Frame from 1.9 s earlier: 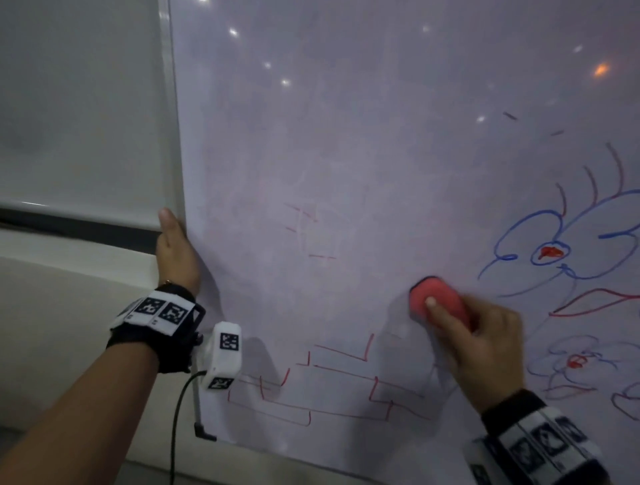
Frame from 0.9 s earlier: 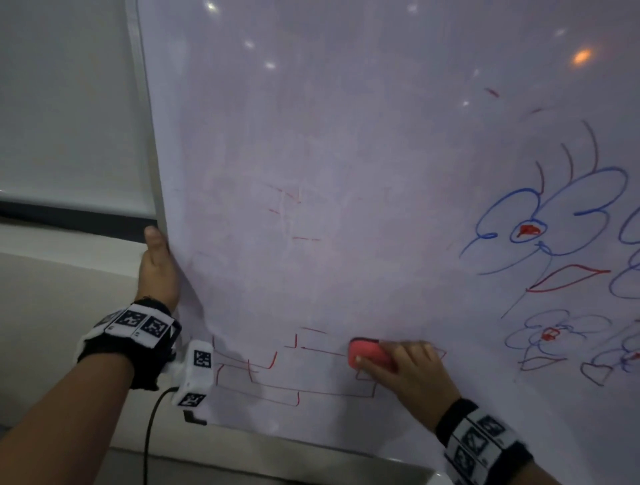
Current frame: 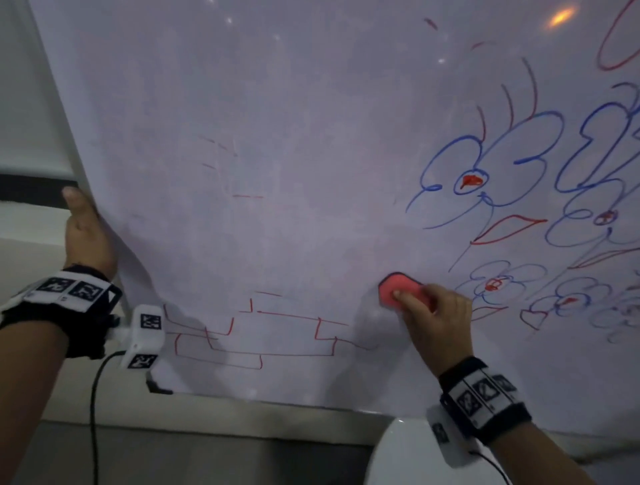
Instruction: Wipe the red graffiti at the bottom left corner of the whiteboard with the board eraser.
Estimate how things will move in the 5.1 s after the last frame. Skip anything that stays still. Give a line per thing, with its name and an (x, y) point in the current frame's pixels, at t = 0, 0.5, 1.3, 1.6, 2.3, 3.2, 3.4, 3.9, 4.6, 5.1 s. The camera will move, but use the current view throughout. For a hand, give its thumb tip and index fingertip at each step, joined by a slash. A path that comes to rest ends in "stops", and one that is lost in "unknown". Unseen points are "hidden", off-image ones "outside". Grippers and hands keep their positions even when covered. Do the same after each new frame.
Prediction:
red board eraser: (402, 292) (351, 323) (317, 345) (308, 324) (353, 293) (264, 306) (265, 312) (256, 329) (320, 344) (277, 356)
left hand: (60, 177)/(114, 195) (65, 189)/(110, 193) (67, 192)/(105, 197) (69, 193)/(109, 198) (67, 188)/(113, 193) stops
right hand: (401, 304)/(403, 298) (351, 346)/(348, 342) (340, 342)/(309, 341) (333, 324)/(302, 323) (374, 297)/(348, 289) (283, 310)/(253, 303) (285, 317)/(254, 309) (280, 336)/(249, 327) (342, 353)/(310, 345) (299, 362)/(269, 357)

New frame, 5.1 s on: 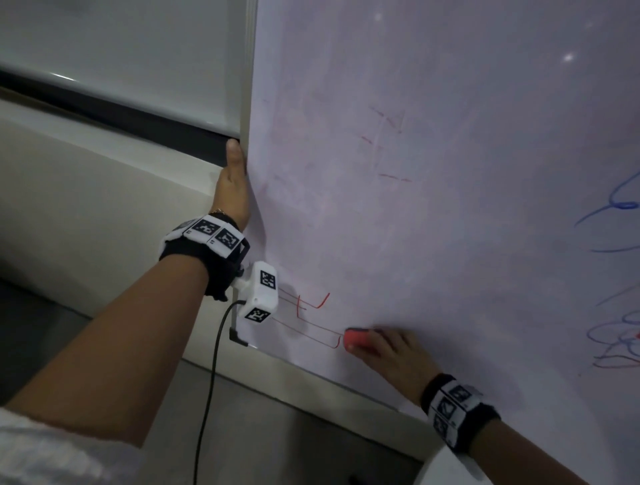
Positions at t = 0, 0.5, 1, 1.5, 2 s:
red board eraser: (361, 340) (320, 333) (329, 324) (310, 327) (296, 310)
left hand: (231, 139)/(255, 148) (232, 141)/(257, 147) (228, 196)/(233, 190) (226, 236)/(240, 245) (237, 253)/(255, 249)
right hand: (382, 352)/(354, 339) (336, 332)/(315, 327) (349, 330)/(322, 320) (326, 331)/(303, 324) (311, 314)/(292, 307)

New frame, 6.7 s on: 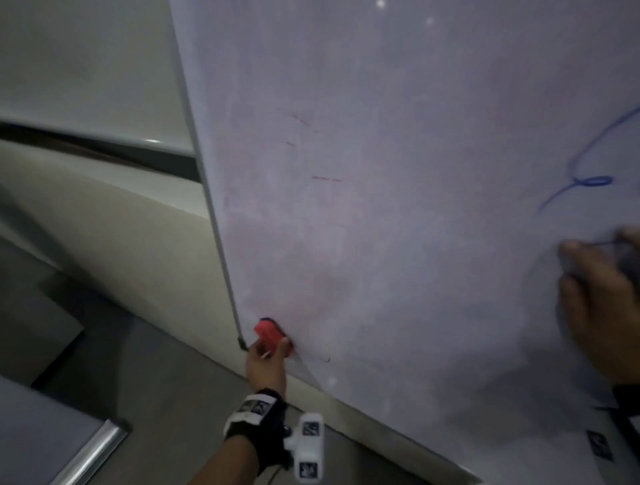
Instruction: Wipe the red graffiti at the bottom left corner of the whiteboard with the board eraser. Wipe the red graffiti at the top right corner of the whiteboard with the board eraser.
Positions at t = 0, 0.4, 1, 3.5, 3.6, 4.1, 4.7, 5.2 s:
red board eraser: hidden (313, 348) (336, 368) (300, 181) (304, 167) (245, 126) (598, 51) hidden

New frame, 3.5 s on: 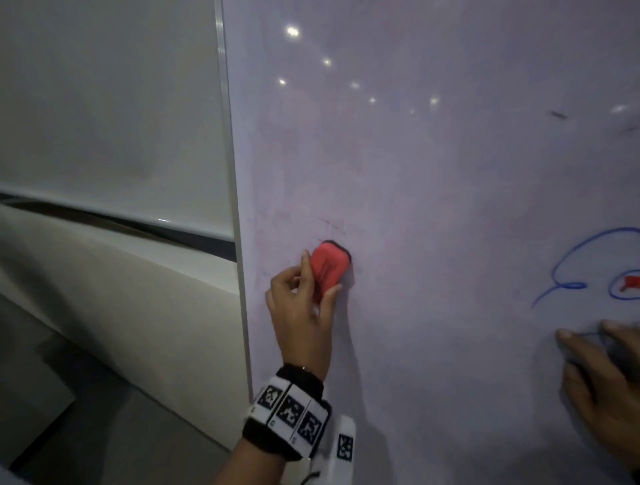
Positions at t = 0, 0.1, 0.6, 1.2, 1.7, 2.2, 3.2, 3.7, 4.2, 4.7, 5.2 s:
red board eraser: (327, 268) (333, 259) (281, 223) (554, 206) outside outside hidden hidden hidden hidden outside
left hand: (334, 288)/(304, 256) (343, 275)/(305, 241) (302, 230)/(277, 224) (527, 239)/(532, 198) (449, 112)/(421, 58) (459, 86)/(443, 40) outside outside outside outside outside
right hand: (557, 383)/(565, 339) (564, 372)/(562, 329) (579, 354)/(555, 323) (590, 243)/(571, 202) outside outside unknown

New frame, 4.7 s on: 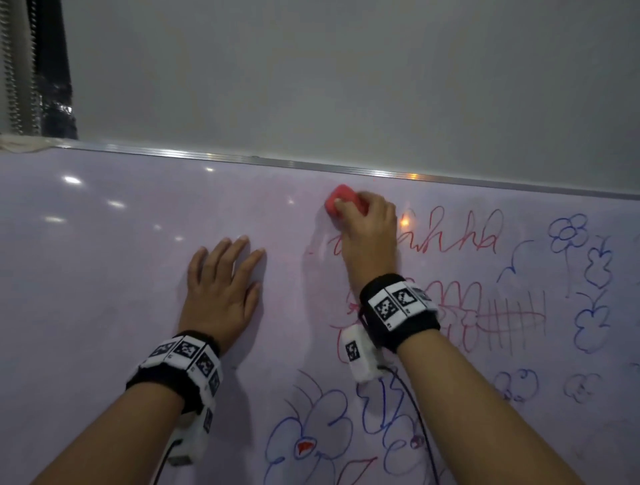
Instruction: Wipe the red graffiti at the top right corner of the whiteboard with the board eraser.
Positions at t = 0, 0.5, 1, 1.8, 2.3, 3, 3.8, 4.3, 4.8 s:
red board eraser: (345, 203) (299, 264) (354, 244) (458, 220) (507, 226) (476, 252) (487, 273) (505, 307) (556, 324)
left hand: (253, 282)/(254, 249) (254, 282)/(255, 247) (255, 280)/(254, 249) (285, 263)/(285, 231) stops
right hand: (342, 223)/(341, 207) (294, 276)/(292, 266) (353, 267)/(354, 252) (451, 233)/(457, 213) (492, 231)/(499, 213) (468, 269)/(473, 242) (480, 285)/(489, 262) (497, 328)/(505, 300) (544, 332)/(559, 315)

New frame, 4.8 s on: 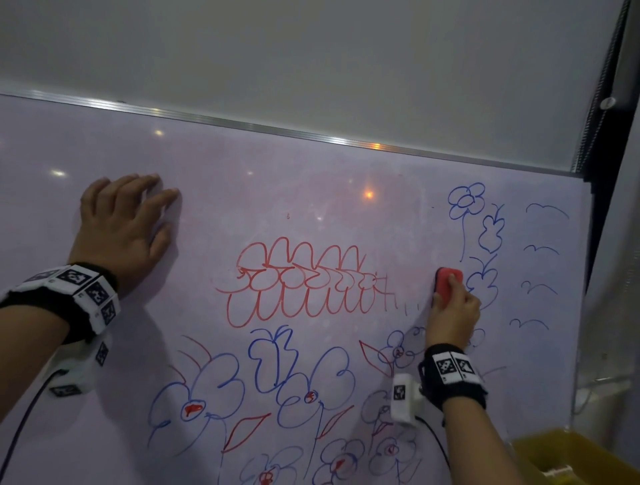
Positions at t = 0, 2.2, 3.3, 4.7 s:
red board eraser: (448, 285) (232, 275) (334, 263) (325, 306)
right hand: (437, 293)/(452, 276) (212, 337)/(232, 311) (326, 276)/(330, 255) (320, 314)/(328, 306)

